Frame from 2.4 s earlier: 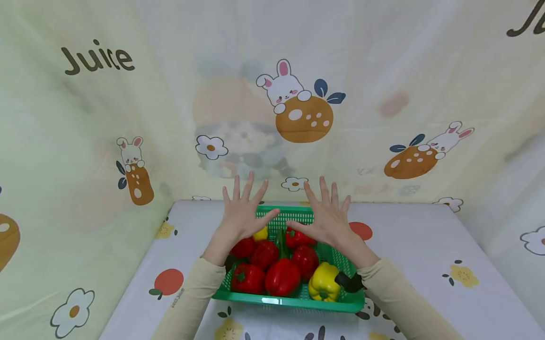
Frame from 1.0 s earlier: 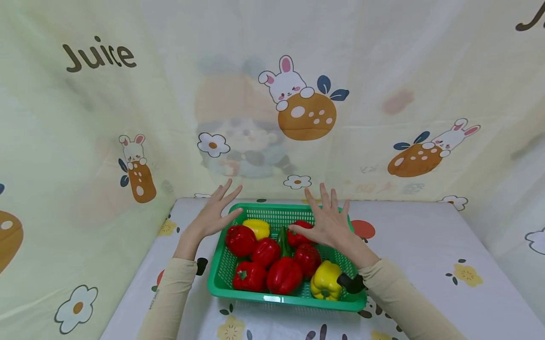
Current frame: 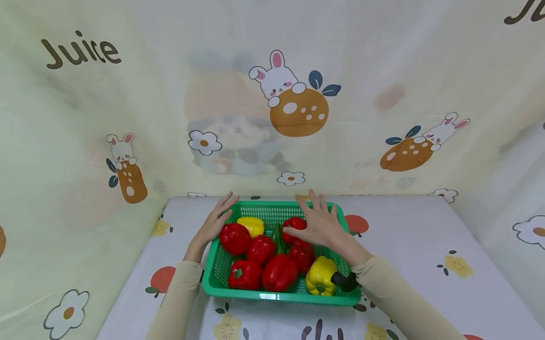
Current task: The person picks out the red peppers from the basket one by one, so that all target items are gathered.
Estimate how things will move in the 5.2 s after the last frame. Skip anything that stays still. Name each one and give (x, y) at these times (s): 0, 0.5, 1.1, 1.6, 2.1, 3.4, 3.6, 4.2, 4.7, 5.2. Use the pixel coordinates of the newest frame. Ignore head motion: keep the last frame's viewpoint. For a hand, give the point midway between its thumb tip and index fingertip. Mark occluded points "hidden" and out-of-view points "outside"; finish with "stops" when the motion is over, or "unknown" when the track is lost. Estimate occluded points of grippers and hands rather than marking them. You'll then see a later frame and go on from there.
red bell pepper: (294, 230) (294, 230) (294, 230) (294, 229) (292, 228) (313, 204) (323, 195) (354, 192) (366, 206) (369, 210)
right hand: (300, 210) (274, 215) (284, 217) (301, 222) (299, 225) (324, 197) (335, 191) (367, 188) (377, 202) (380, 206)

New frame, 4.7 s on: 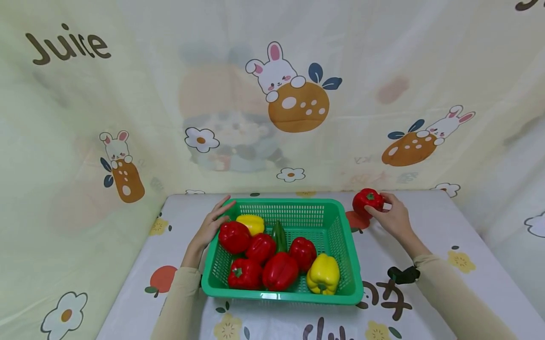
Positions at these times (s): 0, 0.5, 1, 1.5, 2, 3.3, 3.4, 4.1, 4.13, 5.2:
red bell pepper: (302, 253) (302, 253) (302, 253) (302, 253) (302, 253) (309, 240) (309, 239) (308, 239) (309, 239) (336, 221)
right hand: (379, 199) (382, 202) (384, 200) (378, 193) (338, 209) (311, 240) (312, 238) (314, 230) (314, 230) (348, 211)

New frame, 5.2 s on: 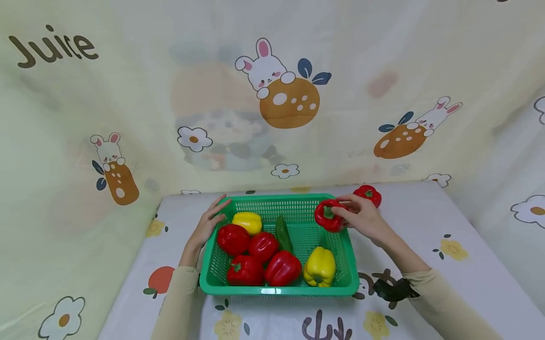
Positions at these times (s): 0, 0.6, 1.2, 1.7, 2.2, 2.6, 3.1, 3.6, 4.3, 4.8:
red bell pepper: (330, 215) (363, 203) (375, 208) (378, 215) (379, 217) (380, 220) stops
right hand: (342, 204) (375, 193) (389, 199) (392, 205) (394, 209) (395, 212) (397, 211) (392, 199) (334, 208) (276, 241)

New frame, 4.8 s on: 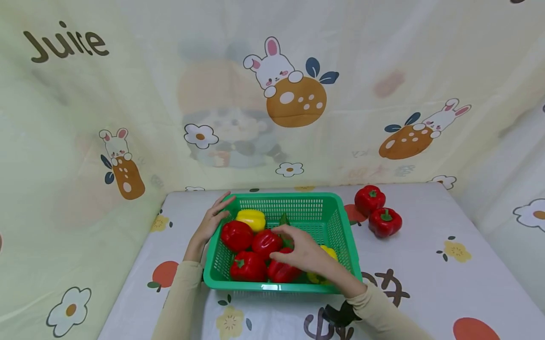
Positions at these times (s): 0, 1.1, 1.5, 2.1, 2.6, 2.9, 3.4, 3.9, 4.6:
red bell pepper: (248, 267) (244, 265) (247, 255) (281, 230) (323, 202) (342, 200) (372, 208) (393, 234) (402, 246)
right hand: (280, 239) (253, 262) (257, 250) (291, 227) (333, 201) (352, 198) (382, 207) (401, 230) (409, 243)

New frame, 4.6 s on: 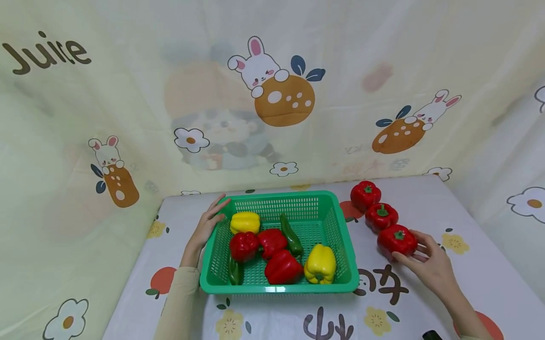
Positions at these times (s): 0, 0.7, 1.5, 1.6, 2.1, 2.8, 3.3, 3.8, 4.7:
right hand: (406, 238) (410, 236) (411, 226) (411, 223) (373, 216) (312, 228) (278, 237) (271, 237) (275, 240)

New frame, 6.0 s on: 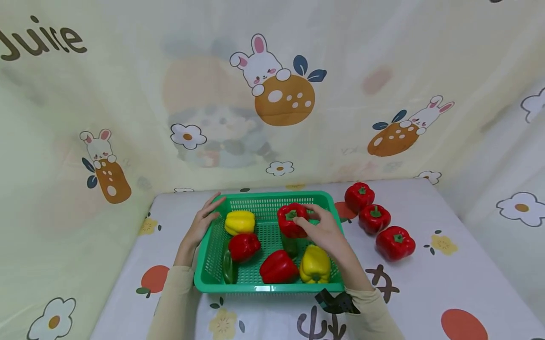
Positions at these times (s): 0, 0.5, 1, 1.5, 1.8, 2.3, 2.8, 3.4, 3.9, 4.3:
red bell pepper: (293, 220) (317, 211) (332, 200) (355, 186) (372, 178) (385, 179) (389, 185) (389, 196) stops
right hand: (306, 209) (330, 202) (346, 192) (371, 177) (388, 171) (400, 172) (402, 177) (403, 187) (400, 189) (395, 190)

